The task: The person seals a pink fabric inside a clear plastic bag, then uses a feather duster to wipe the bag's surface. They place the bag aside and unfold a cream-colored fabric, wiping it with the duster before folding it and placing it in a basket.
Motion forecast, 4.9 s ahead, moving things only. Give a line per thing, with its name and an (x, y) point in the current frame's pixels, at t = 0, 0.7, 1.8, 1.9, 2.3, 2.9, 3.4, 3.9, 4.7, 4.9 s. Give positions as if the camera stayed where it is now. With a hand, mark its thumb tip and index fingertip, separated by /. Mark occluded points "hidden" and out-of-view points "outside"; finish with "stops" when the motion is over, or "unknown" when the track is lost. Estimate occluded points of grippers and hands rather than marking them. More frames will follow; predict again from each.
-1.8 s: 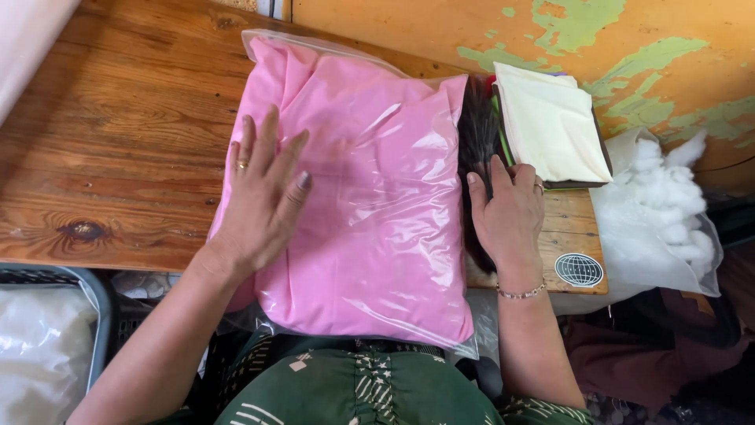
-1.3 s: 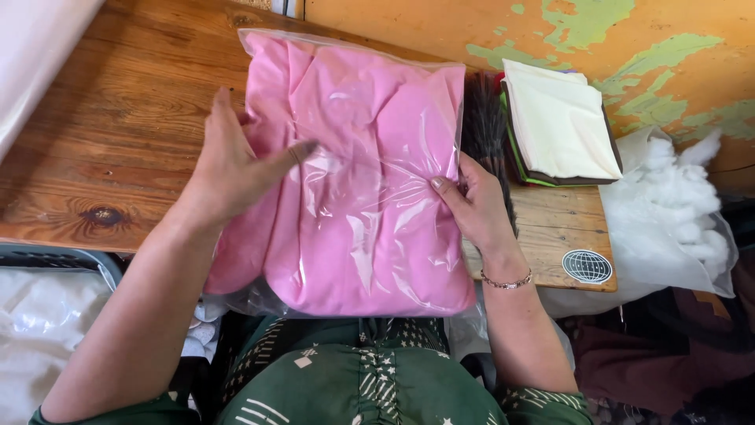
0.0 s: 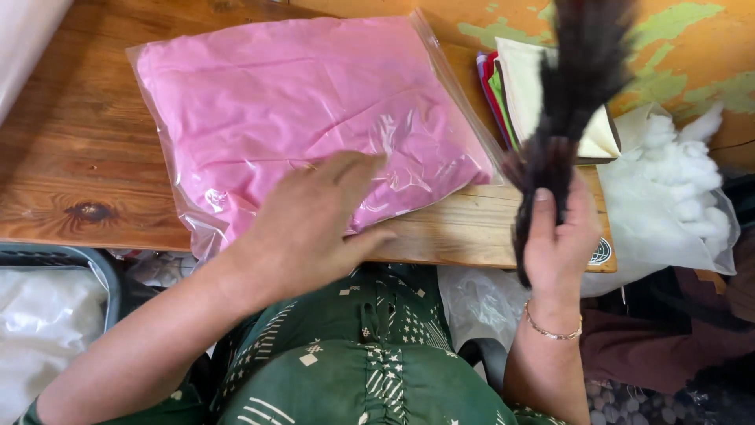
pink fabric in clear plastic bag: (309, 120) (300, 131) (308, 141) (306, 140) (297, 141) (373, 165) (365, 186) stops
dark feather duster: (564, 124) (462, 105) (510, 110) (488, 127) (499, 147) (499, 147) (499, 147) (496, 126) (497, 111) (380, 127)
left hand: (385, 231)/(379, 155) (337, 192)/(302, 108) (286, 191)/(266, 130) (303, 195)/(281, 118) (323, 199)/(303, 122) (396, 271)/(415, 233) (362, 199)/(343, 136) (380, 172)/(363, 106) (369, 173)/(352, 115) (369, 171)/(358, 135)
right hand: (543, 191)/(552, 164) (482, 143)/(472, 123) (516, 166)/(523, 141) (494, 165)/(516, 143) (418, 189)/(432, 165) (434, 31)/outside (414, 152)/(430, 115) (513, 180)/(516, 153) (522, 145)/(524, 132) (456, 179)/(438, 156)

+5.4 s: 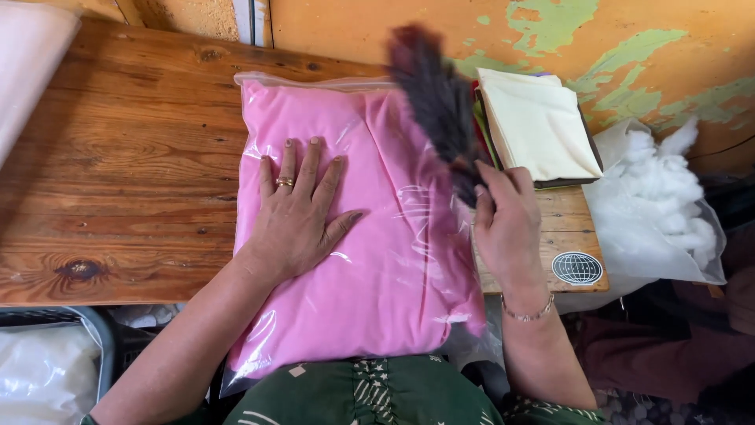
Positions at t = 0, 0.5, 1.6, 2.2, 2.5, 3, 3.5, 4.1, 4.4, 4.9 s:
pink fabric in clear plastic bag: (352, 224) (352, 224) (350, 223) (332, 178) (338, 166) (333, 162) (327, 155) (333, 163) (339, 170) (331, 168)
dark feather duster: (451, 130) (463, 140) (475, 161) stops
left hand: (362, 216)/(341, 159) (361, 215)/(341, 158) (314, 195)/(260, 148) (333, 159)/(276, 83) (375, 243)/(371, 176) (373, 224)/(367, 164) (409, 224)/(409, 169) (403, 230)/(410, 182) (404, 243)/(415, 202) (396, 225)/(403, 189)
right hand: (483, 192)/(477, 167) (494, 180)/(488, 165) (434, 226)/(451, 212) (427, 211)/(465, 159) (375, 285)/(393, 214) (451, 232)/(452, 205) (427, 253)/(436, 258) (404, 256)/(406, 232) (404, 261)/(416, 263) (407, 259)/(407, 252)

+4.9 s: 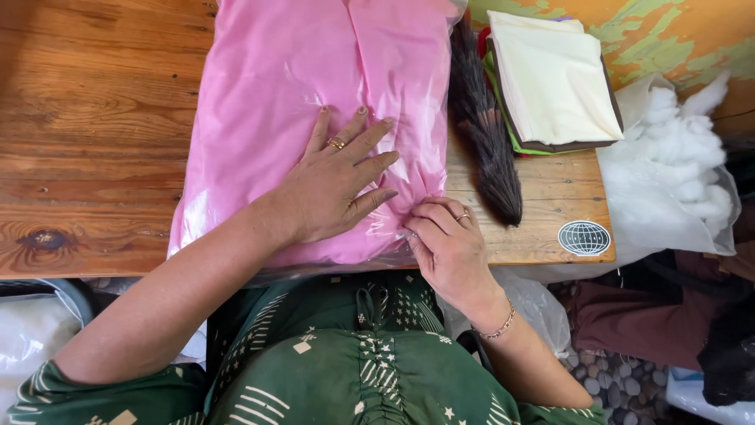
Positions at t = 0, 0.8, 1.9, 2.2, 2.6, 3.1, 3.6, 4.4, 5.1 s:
pink fabric in clear plastic bag: (319, 128) (325, 127) (342, 177) (342, 177) (342, 177) (342, 177) (342, 177) (316, 125) (302, 129)
dark feather duster: (485, 124) (485, 124) (503, 95) (345, 172) (490, 87) (484, 88) (479, 116) (475, 122) (475, 122)
left hand: (392, 194)/(401, 152) (390, 225)/(372, 224) (392, 192)/(382, 120) (391, 184)/(373, 150) (383, 188)/(368, 127) (383, 191)/(372, 123) (382, 188)/(371, 122) (242, 114)/(145, 30) (334, 229)/(336, 159)
right hand: (403, 231)/(404, 224) (435, 238)/(441, 229) (532, 160)/(536, 123) (424, 181)/(403, 162) (513, 132)/(514, 111) (509, 142)/(505, 118) (489, 160)/(503, 141) (441, 190)/(455, 149) (383, 256)/(394, 188)

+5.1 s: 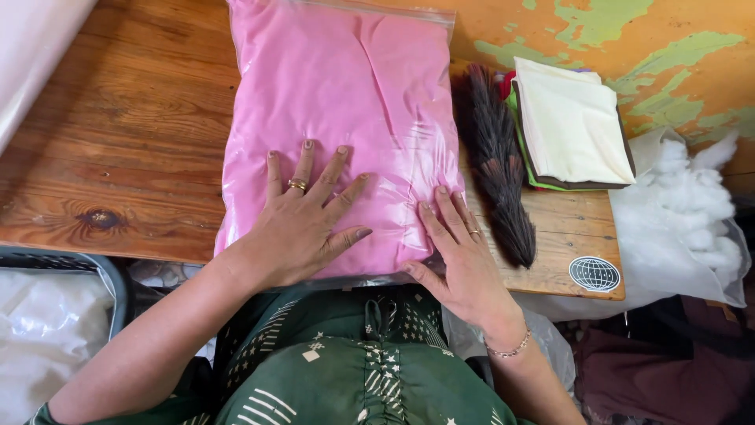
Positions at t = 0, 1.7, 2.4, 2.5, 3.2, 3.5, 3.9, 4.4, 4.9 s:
pink fabric in clear plastic bag: (342, 142) outside outside outside (164, 269) stops
dark feather duster: (497, 165) (497, 165) (497, 165) (497, 165) (497, 165) (472, 147) (487, 144) (307, 311) (491, 162)
right hand: (406, 265)/(420, 203) outside outside outside (212, 314)/(164, 258) (439, 181)/(467, 136) (495, 183)/(503, 186) (382, 283)/(361, 280) (512, 215)/(514, 193)

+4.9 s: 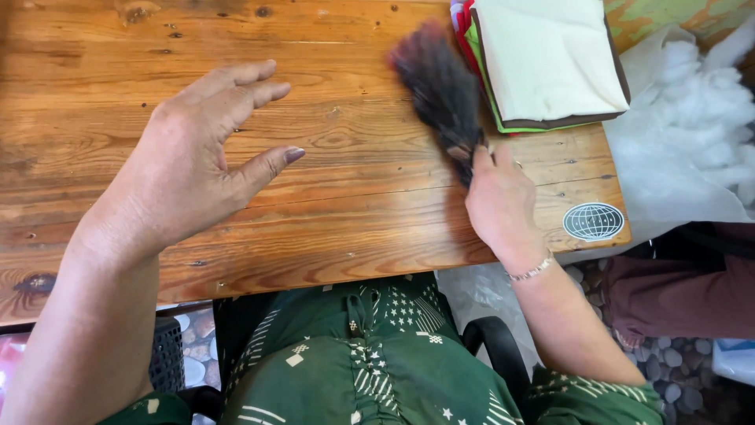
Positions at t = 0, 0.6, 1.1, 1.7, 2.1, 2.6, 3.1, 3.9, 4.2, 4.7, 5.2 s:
dark feather duster: (451, 118) (421, 84) (445, 78) stops
cream-colored fabric: (546, 57) (546, 57) (546, 46) (389, 134) (336, 150) (361, 178) (399, 130) (346, 109) (335, 105) (368, 147) (355, 177)
left hand: (293, 155)/(284, 87) (312, 137)/(307, 91) (414, 145)/(413, 112) (334, 37)/(369, 64) (269, 70)/(258, 45) (315, 110)/(301, 79) (177, 33)/(186, 32) (255, 66)/(253, 76) (312, 119)/(311, 97) (307, 128)/(310, 103) (269, 122)/(273, 117)
right hand: (479, 176)/(479, 151) (429, 128)/(444, 101) (529, 87)/(544, 114) (360, 209)/(362, 213) (398, 129)/(402, 103) (395, 152)/(387, 156) (496, 110)/(476, 115) (350, 143)/(396, 65) (319, 116)/(317, 97) (399, 59)/(407, 106) (355, 78)/(328, 82)

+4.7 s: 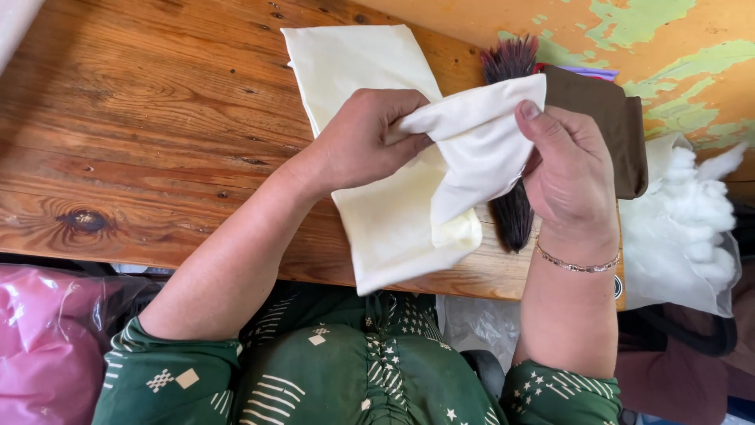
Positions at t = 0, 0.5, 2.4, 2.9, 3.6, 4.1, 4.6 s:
dark feather duster: (512, 207) (512, 207) (512, 207) (512, 207) (512, 207) (516, 135) (686, 146)
cream-colored fabric: (413, 165) (399, 191) (448, 101) (454, 134) (389, 130) (380, 142) (369, 150)
left hand: (425, 142)/(434, 121) (424, 132)/(425, 128) outside/(276, 14) outside/(309, 3) (249, 193)/(249, 171) (343, 220)/(334, 159) (376, 186)/(346, 133)
right hand: (526, 108)/(521, 149) (491, 113)/(443, 105) (629, 67)/(621, 71) (618, 120)/(642, 128) (515, 230)/(513, 227) (501, 179)/(515, 173) (621, 176)/(640, 161)

